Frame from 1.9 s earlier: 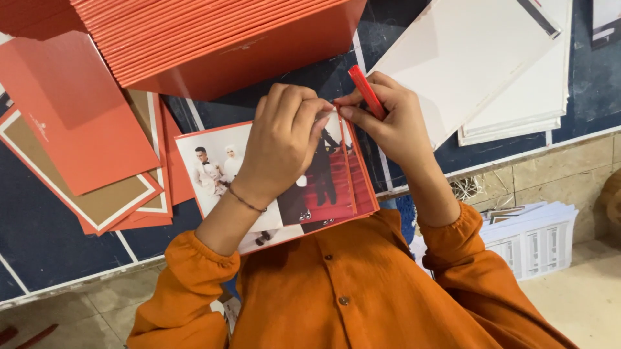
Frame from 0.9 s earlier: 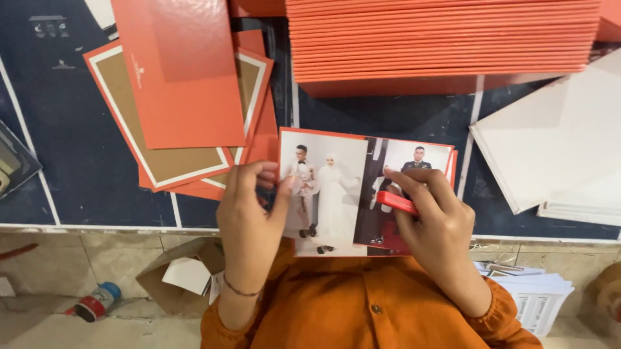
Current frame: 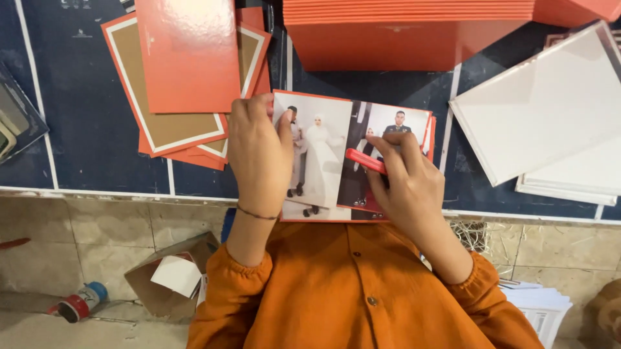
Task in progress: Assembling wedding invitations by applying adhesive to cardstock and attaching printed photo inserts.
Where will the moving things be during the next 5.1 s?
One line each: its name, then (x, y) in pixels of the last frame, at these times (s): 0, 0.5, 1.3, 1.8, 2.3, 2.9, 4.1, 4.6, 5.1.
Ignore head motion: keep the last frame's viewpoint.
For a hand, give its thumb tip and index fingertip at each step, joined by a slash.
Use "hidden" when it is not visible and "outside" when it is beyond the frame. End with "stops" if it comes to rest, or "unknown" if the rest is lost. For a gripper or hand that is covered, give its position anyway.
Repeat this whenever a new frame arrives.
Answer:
red utility knife: (367, 161) (366, 153) (397, 191) (417, 180) (417, 182) (421, 183) (429, 173) stops
folded wedding photo insert: (347, 153) (339, 159) (366, 181) (376, 187) (366, 178) stops
orange-bordered cardboard cover: (347, 151) (339, 161) (327, 159) (338, 156) (361, 172) stops
left hand: (289, 116)/(272, 102) (273, 115)/(261, 110) (325, 203)/(303, 174) (341, 201)/(303, 160) (300, 173)/(294, 182) (299, 175)/(292, 185) (295, 170)/(289, 178) (293, 166)/(288, 176) (292, 164)/(288, 178)
right hand: (366, 159)/(370, 136) (360, 162)/(367, 139) (398, 191)/(394, 167) (411, 182)/(406, 138) (410, 176)/(407, 142) (412, 176)/(411, 145) (417, 167)/(419, 138) (416, 168)/(417, 143) (416, 168)/(417, 143)

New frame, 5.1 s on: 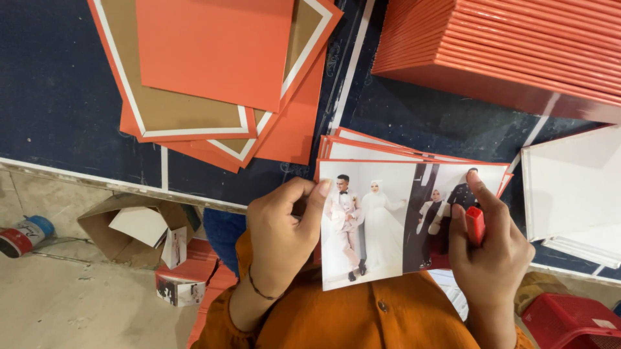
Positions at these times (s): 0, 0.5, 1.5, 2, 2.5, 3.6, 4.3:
red utility knife: (475, 225) (471, 220) (451, 247) (457, 255) (476, 281) (360, 232) (297, 316)
folded wedding photo insert: (408, 221) (409, 218) (407, 231) (401, 239) (400, 219) (413, 246) (409, 258)
orange-bordered cardboard cover: (406, 218) (407, 216) (404, 231) (399, 239) (400, 220) (412, 247) (409, 259)
left hand: (326, 186)/(316, 200) (325, 178)/(305, 199) (326, 163)/(304, 173) (328, 213)/(329, 205) (329, 253)/(364, 204) (329, 243)/(317, 240) (319, 251)/(298, 221)
right hand: (462, 209)/(477, 183) (462, 210)/(474, 179) (439, 239)/(459, 212) (436, 246)/(463, 221) (463, 264)/(451, 252) (389, 237)/(371, 221) (322, 311)/(322, 304)

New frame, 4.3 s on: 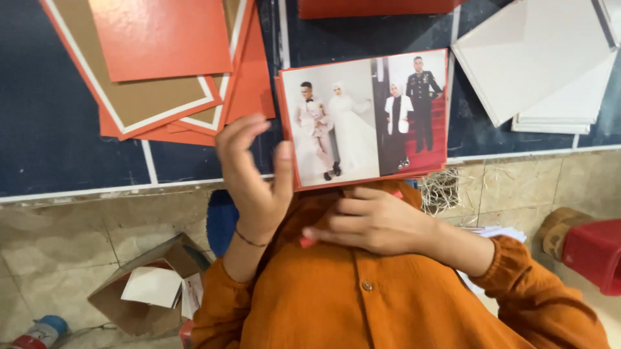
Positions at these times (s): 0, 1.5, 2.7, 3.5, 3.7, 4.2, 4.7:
red utility knife: (310, 239) (399, 30) (492, 144) (513, 108) (524, 90) (491, 86) (482, 218)
folded wedding photo insert: (367, 118) (358, 111) (369, 118) (393, 110) (393, 110) (393, 110) hidden
orange-bordered cardboard cover: (367, 119) (358, 113) (368, 120) (393, 112) (393, 112) hidden hidden
orange-bordered cardboard cover: hidden hidden hidden hidden outside (359, 39) (341, 101)
folded wedding photo insert: (529, 53) (529, 53) (529, 53) (529, 53) (529, 53) (529, 53) (535, 77)
left hand: (298, 149)/(269, 124) (301, 166)/(276, 148) (358, 201)/(333, 130) outside outside (377, 79)/(409, 57) (393, 184)/(402, 139)
right hand: (331, 226)/(329, 221) (401, 70)/(400, 31) (505, 147)/(466, 119) (488, 105)/(492, 100) (505, 91)/(511, 93) (502, 75)/(502, 75) (475, 159)/(490, 160)

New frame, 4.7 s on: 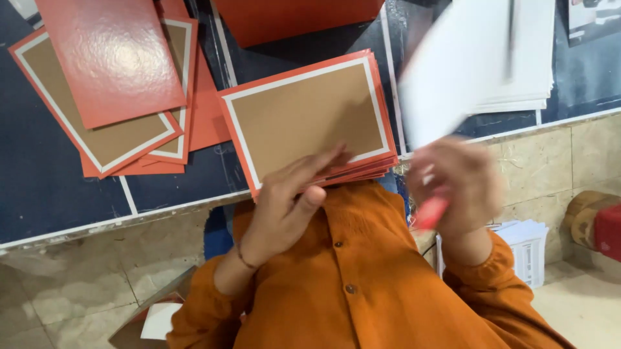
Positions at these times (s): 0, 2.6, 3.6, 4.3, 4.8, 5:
red utility knife: (430, 211) hidden (441, 147) (520, 149) (415, 139) (405, 135)
orange-bordered cardboard cover: (306, 122) (315, 113) (315, 113) (320, 134) (313, 94) (313, 94)
folded wedding photo insert: (456, 73) (77, 96) (282, 202) (353, 185) (315, 120) (317, 116)
left hand: (322, 188)/(341, 147) (5, 173)/outside (146, 134)/(144, 92) (230, 135)/(254, 118) (264, 167)/(246, 173) (258, 161)/(246, 169)

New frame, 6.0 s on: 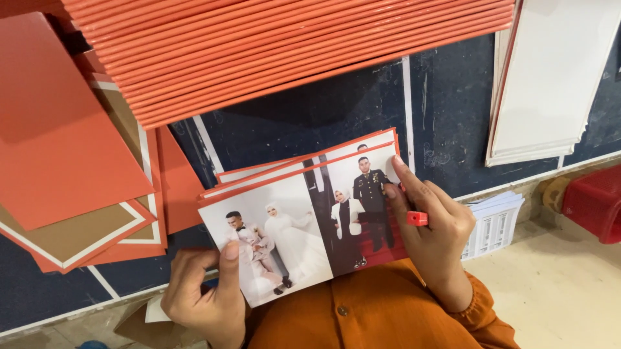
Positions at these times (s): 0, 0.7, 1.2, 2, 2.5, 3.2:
red utility knife: (416, 218) (426, 209) (431, 207) (409, 200) (462, 191) (469, 233)
orange-bordered cardboard cover: (303, 170) (303, 170) (303, 170) (316, 221) (317, 219) (312, 217)
left hand: (236, 242)/(224, 261) (242, 238)/(231, 256) (237, 236)/(225, 259) (241, 234)/(229, 263) (236, 229)/(223, 260) (230, 233)/(219, 263)
right hand: (389, 186)/(399, 159) (395, 182)/(405, 158) (397, 181)/(408, 158) (392, 181)/(400, 155) (405, 200)/(428, 153) (409, 245)/(415, 232)

